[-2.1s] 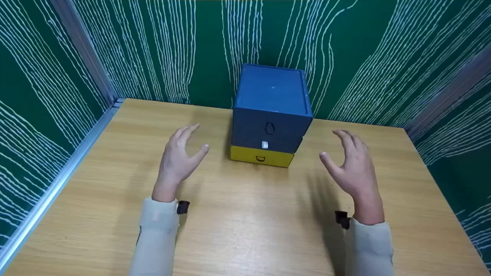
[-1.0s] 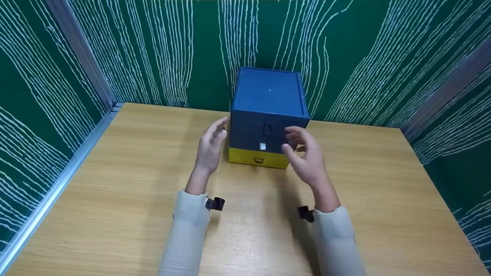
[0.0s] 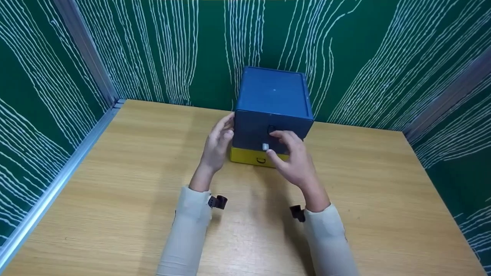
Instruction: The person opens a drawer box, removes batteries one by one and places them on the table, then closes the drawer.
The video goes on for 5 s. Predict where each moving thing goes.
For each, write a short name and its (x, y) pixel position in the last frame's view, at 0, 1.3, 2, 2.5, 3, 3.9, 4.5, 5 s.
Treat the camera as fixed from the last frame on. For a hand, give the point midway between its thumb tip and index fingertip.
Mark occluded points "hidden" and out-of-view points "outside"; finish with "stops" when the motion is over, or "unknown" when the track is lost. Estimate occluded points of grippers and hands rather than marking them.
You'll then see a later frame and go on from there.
blue plastic drawer with loop handle: (272, 126) (274, 135) (274, 145) (275, 151) (275, 154) stops
right hand: (279, 142) (282, 157) (283, 168) (284, 175) (286, 180) (294, 173) (293, 138) (282, 138)

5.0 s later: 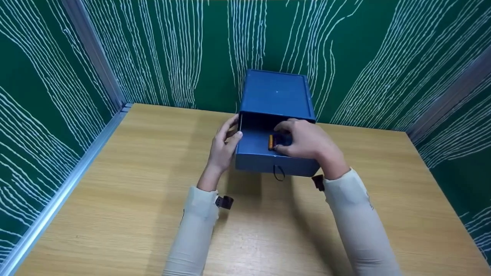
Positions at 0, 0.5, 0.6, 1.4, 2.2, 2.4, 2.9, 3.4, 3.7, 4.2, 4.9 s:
purple battery: (275, 141) (275, 141) (275, 141) (276, 142) (275, 139) (274, 137) (286, 130) (295, 136) (299, 137) (312, 136) (323, 136)
right hand: (285, 138) (285, 140) (285, 140) (284, 141) (282, 137) (283, 136) (293, 129) (304, 135) (308, 136) (321, 134) (332, 133)

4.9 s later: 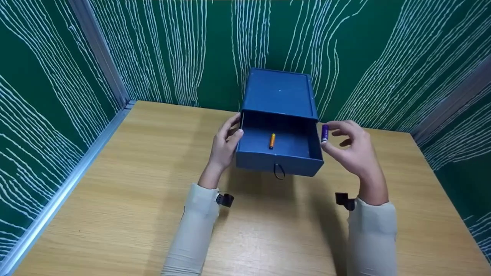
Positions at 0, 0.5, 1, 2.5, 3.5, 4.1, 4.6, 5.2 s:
right hand: (334, 133) (335, 137) (334, 141) (329, 155) (329, 163) (328, 164) (327, 167) (326, 170)

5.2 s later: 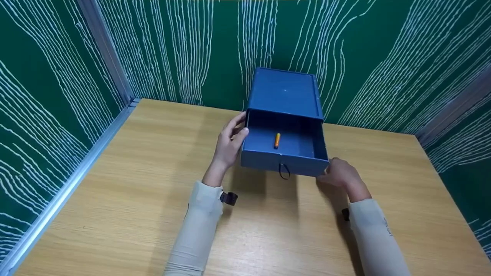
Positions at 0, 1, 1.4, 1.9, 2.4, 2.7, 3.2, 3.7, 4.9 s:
right hand: (331, 171) (328, 168) (331, 162) (337, 151) (340, 138) (339, 127) (320, 118) (296, 129) (288, 140)

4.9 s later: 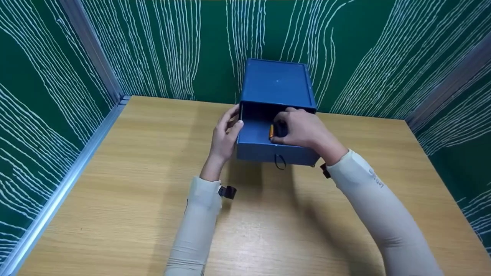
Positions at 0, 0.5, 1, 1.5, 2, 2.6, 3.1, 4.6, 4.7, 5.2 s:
orange battery: (272, 132) (271, 132) (271, 132) (272, 132) (273, 131) (274, 130) (281, 125) (313, 118) (315, 119) (321, 119)
right hand: (283, 131) (281, 130) (281, 130) (281, 130) (283, 130) (284, 129) (291, 126) (322, 118) (324, 119) (330, 119)

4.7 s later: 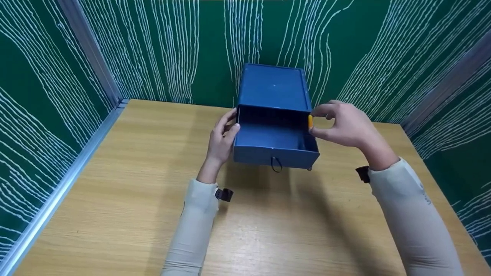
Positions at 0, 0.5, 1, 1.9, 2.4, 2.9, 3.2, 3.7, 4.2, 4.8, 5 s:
orange battery: (311, 122) (317, 123) (318, 128) (319, 137) hidden hidden hidden hidden hidden hidden hidden
right hand: (319, 122) (326, 123) (327, 128) (327, 138) (326, 146) (325, 151) (325, 154) (326, 157) (324, 162) (324, 165) (325, 166)

